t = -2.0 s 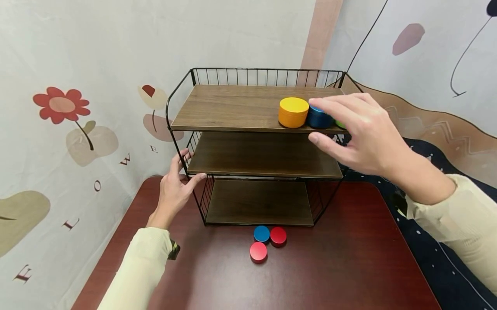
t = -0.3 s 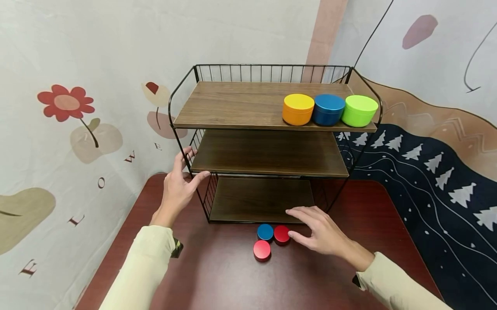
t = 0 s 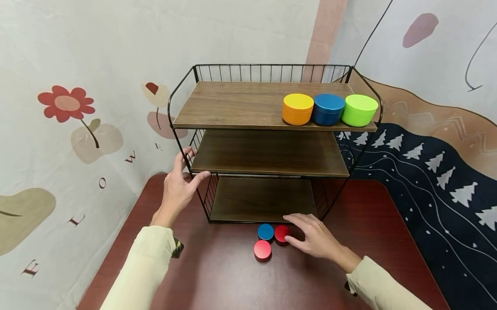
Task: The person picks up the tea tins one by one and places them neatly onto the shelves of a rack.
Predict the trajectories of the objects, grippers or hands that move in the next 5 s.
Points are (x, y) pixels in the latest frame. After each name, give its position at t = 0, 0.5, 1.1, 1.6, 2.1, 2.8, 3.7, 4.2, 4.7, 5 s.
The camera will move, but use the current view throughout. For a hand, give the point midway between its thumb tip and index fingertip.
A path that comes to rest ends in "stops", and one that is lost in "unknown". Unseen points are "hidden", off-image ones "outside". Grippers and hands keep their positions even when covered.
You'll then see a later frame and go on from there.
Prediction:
round red tea tin: (282, 234) (282, 234) (282, 233) (283, 233) (283, 232) (280, 233) (277, 229) (274, 217) (266, 195) (263, 169)
right hand: (278, 230) (274, 235) (273, 236) (273, 236) (274, 233) (271, 234) (268, 231) (266, 219) (257, 198) (252, 174)

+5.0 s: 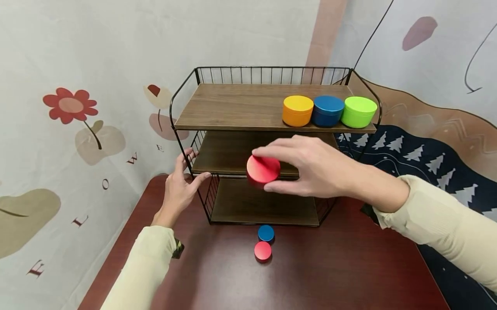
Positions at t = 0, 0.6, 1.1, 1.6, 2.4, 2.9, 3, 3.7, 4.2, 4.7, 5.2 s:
round red tea tin: (263, 170) (265, 137) (268, 110) (271, 105) (269, 113) stops
right hand: (252, 175) (254, 137) (259, 110) (261, 104) (259, 108) (265, 108) (266, 114) (267, 163) (267, 193) (263, 220) (262, 234)

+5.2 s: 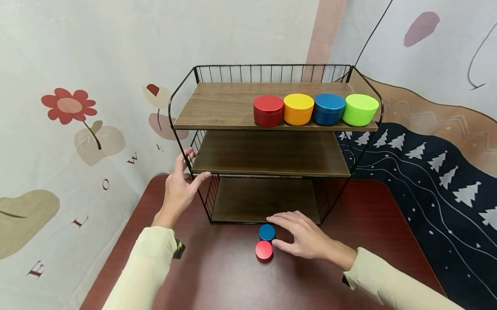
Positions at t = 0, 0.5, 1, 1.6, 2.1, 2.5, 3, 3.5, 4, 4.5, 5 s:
round red tea tin: (264, 251) (264, 251) (264, 251) (263, 250) (262, 251) (262, 251) (262, 251) (263, 257) (261, 268) (262, 264) (256, 251)
right hand: (263, 233) (264, 237) (259, 251) (255, 254) (255, 256) (254, 256) (254, 256) (255, 261) (255, 272) (256, 267) (251, 253)

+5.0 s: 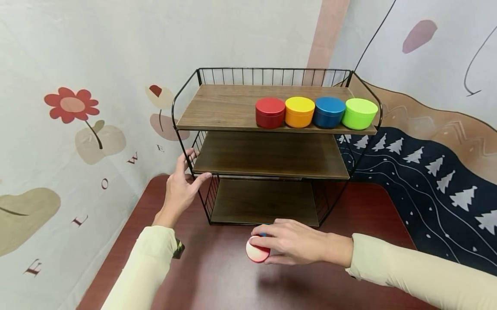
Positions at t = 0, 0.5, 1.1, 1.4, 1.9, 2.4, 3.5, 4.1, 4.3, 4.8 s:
round red tea tin: (258, 249) (256, 235) (243, 197) (240, 174) (238, 140) (233, 118) (241, 112) stops
right hand: (251, 254) (249, 242) (235, 204) (232, 180) (229, 146) (224, 121) (231, 113) (231, 108) (234, 104) (246, 133)

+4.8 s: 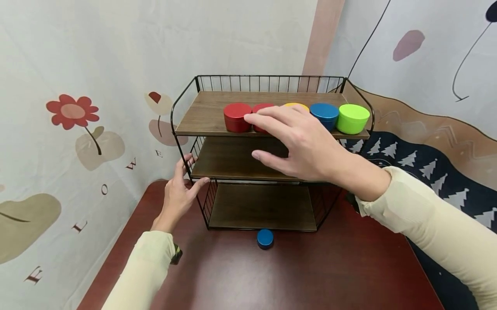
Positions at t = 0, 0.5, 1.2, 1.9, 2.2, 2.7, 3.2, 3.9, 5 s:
right hand: (243, 137) (248, 166) (247, 202) (249, 225) (250, 231) (252, 236) (255, 237) (256, 238) (252, 244)

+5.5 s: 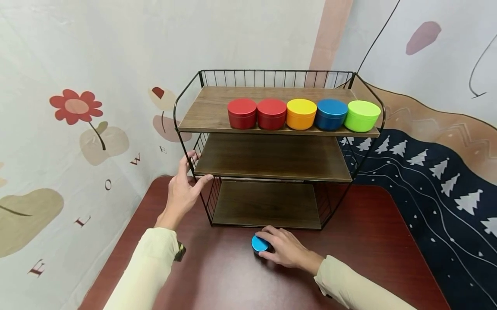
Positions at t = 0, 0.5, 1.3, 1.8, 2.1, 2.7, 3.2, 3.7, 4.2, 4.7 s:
round blue tea tin: (260, 245) (256, 248) (249, 249) (248, 252) (244, 251) (233, 237) (225, 218) (214, 187) (205, 143) (204, 107)
right hand: (251, 245) (245, 249) (239, 253) (238, 256) (235, 257) (224, 243) (215, 223) (204, 192) (194, 147) (192, 108)

